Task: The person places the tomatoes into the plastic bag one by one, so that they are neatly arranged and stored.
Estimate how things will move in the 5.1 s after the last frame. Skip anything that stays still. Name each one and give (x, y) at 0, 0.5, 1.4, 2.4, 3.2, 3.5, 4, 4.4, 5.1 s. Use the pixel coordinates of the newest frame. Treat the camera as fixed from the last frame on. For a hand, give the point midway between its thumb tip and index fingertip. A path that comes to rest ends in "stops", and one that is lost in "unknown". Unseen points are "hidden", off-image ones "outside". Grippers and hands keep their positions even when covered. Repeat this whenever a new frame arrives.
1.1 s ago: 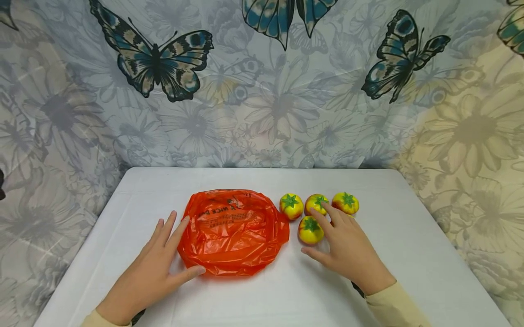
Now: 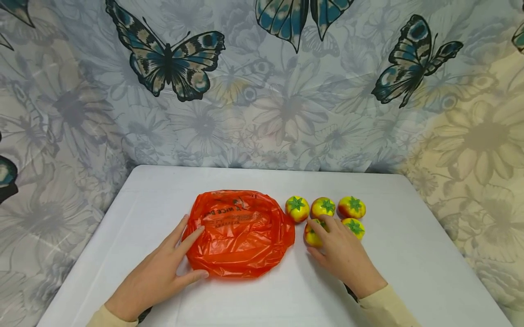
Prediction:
yellow-red tomato: (316, 233) (317, 233) (304, 216) (234, 208) (222, 211) stops
left hand: (212, 250) (213, 253) (212, 263) (210, 265) (210, 263) (210, 264) (214, 255) (205, 227) (203, 224)
right hand: (315, 237) (316, 237) (302, 221) (232, 210) (219, 212) (217, 212) (218, 212) (249, 210) (344, 218)

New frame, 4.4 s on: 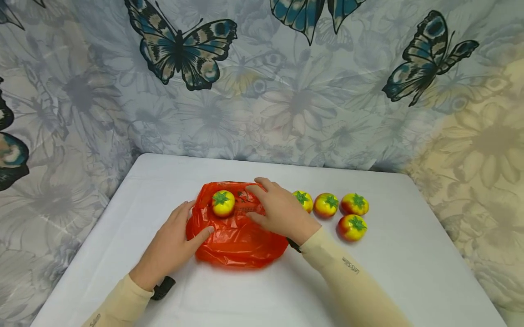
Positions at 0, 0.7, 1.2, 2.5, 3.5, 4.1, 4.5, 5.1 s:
yellow-red tomato: (352, 228) (352, 228) (350, 227) (285, 195) (248, 198) stops
right hand: (254, 202) (347, 214) (350, 223) (283, 194) (246, 197) (244, 201) (245, 203) (247, 199)

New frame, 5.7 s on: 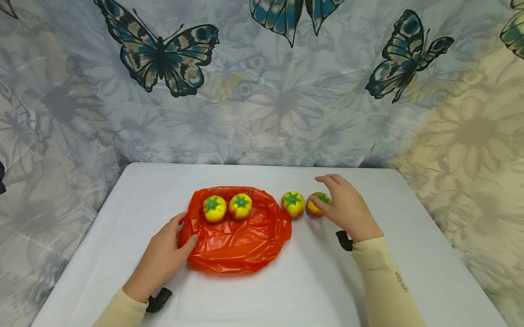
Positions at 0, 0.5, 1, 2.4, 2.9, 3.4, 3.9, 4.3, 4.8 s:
yellow-red tomato: (345, 202) (345, 202) (345, 202) (343, 194) (322, 195) (272, 201) (237, 220) (220, 232) (211, 237)
right hand: (321, 190) (343, 192) (345, 197) (342, 192) (321, 193) (270, 203) (234, 223) (217, 234) (210, 240)

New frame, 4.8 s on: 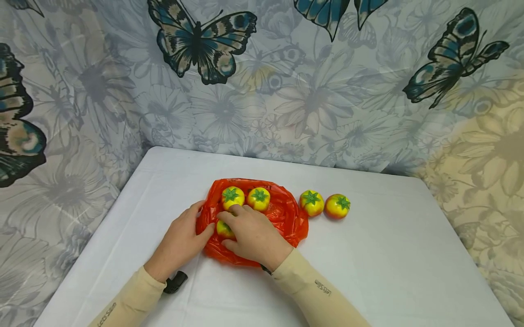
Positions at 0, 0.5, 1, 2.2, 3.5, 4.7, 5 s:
yellow-red tomato: (337, 206) (337, 206) (337, 206) (337, 206) (339, 205) (332, 199) (312, 203)
right hand: (227, 231) (227, 233) (229, 234) (341, 198) (340, 201) (331, 196) (311, 202)

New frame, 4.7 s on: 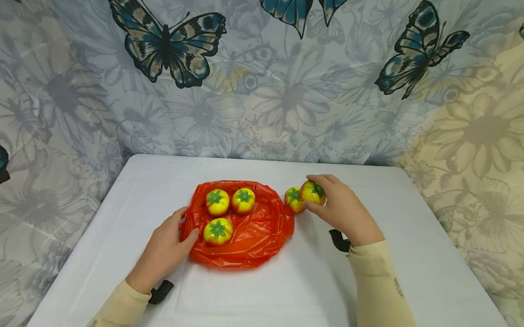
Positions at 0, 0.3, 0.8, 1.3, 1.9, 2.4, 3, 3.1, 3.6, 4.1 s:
yellow-red tomato: (314, 193) (294, 200) (267, 212) (252, 223) (247, 232) stops
right hand: (313, 191) (293, 198) (264, 212) (249, 224) (245, 235) (244, 237) (243, 238) (243, 239) (248, 230) (292, 190)

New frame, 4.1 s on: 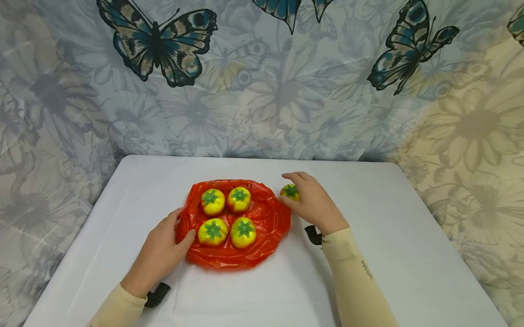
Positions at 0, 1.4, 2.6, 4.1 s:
yellow-red tomato: (291, 196) (291, 195) (283, 192) (258, 209)
right hand: (287, 187) (292, 192) (281, 189) (255, 208)

